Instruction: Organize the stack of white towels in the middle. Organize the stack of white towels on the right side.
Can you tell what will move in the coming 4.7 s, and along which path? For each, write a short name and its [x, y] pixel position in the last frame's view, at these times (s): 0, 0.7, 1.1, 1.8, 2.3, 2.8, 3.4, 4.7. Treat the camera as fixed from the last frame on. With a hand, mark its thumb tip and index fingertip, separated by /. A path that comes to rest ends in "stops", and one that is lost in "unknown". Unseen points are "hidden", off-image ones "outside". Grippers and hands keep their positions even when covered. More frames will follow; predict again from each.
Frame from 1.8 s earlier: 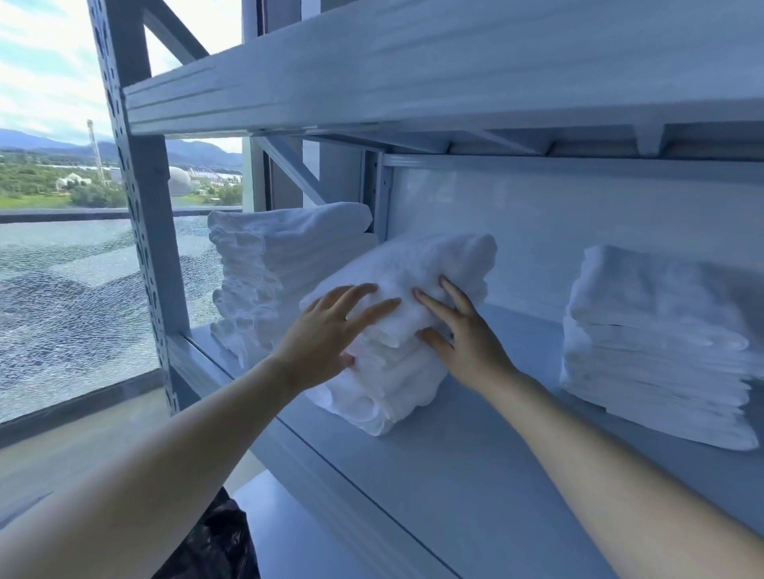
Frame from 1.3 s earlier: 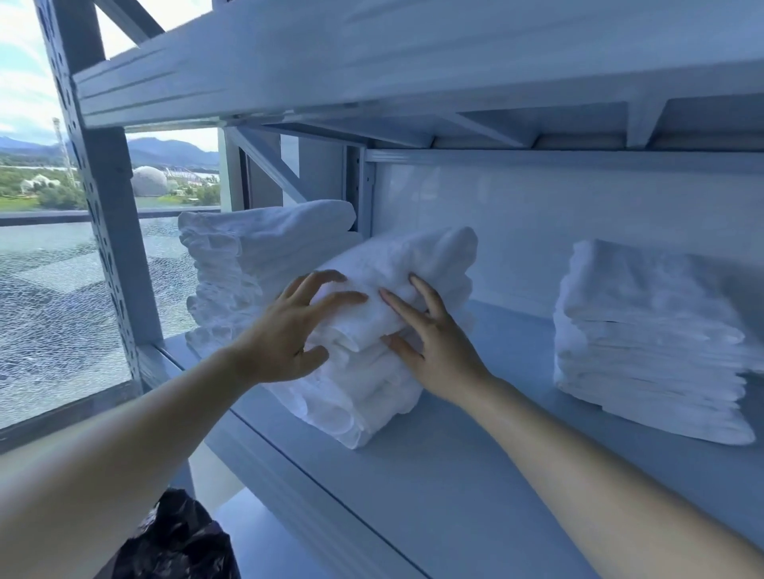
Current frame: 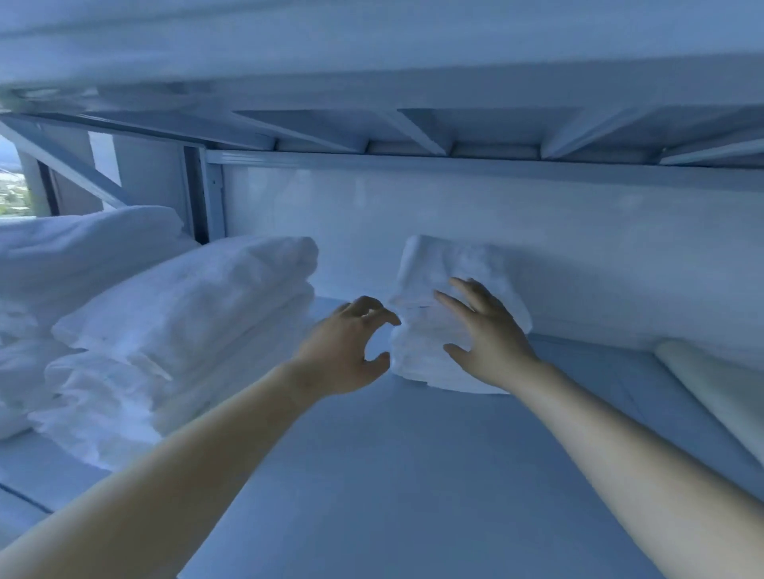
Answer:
stack of small folded white towels: [451, 308] [461, 311] [456, 311] [438, 331] [368, 353] [335, 372] [340, 366] [342, 365]
left hand: [387, 350]/[399, 317] [428, 365]/[463, 292] [417, 351]/[462, 296] [383, 377]/[448, 321] [282, 420]/[357, 346] [225, 448]/[295, 366] [159, 390]/[155, 313] [158, 454]/[168, 347]
right hand: [445, 341]/[437, 289] [496, 380]/[499, 306] [493, 378]/[495, 305] [489, 410]/[483, 332] [405, 466]/[398, 369] [325, 506]/[383, 357] [307, 372]/[332, 318] [270, 464]/[312, 323]

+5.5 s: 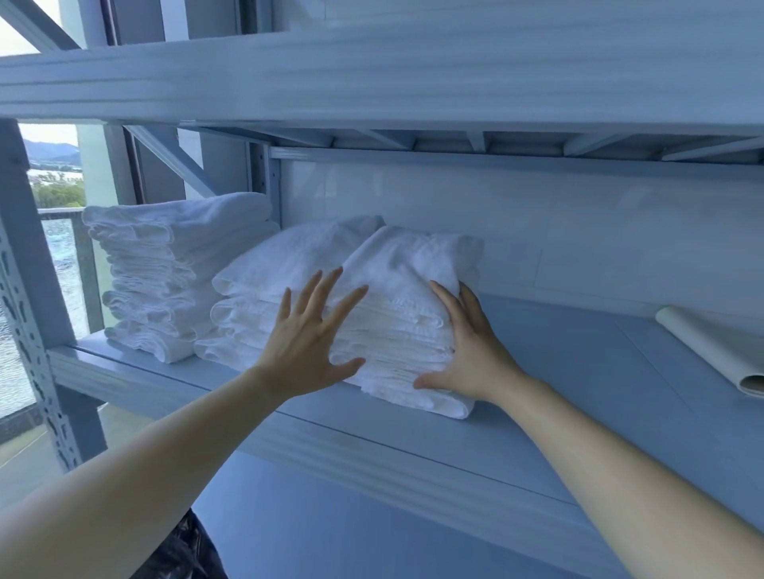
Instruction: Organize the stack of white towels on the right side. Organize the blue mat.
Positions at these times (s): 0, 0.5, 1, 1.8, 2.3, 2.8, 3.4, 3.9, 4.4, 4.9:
left hand: [362, 360]/[362, 286] [471, 361]/[475, 320] outside unknown
right hand: [413, 386]/[435, 279] [489, 376]/[487, 342] outside unknown

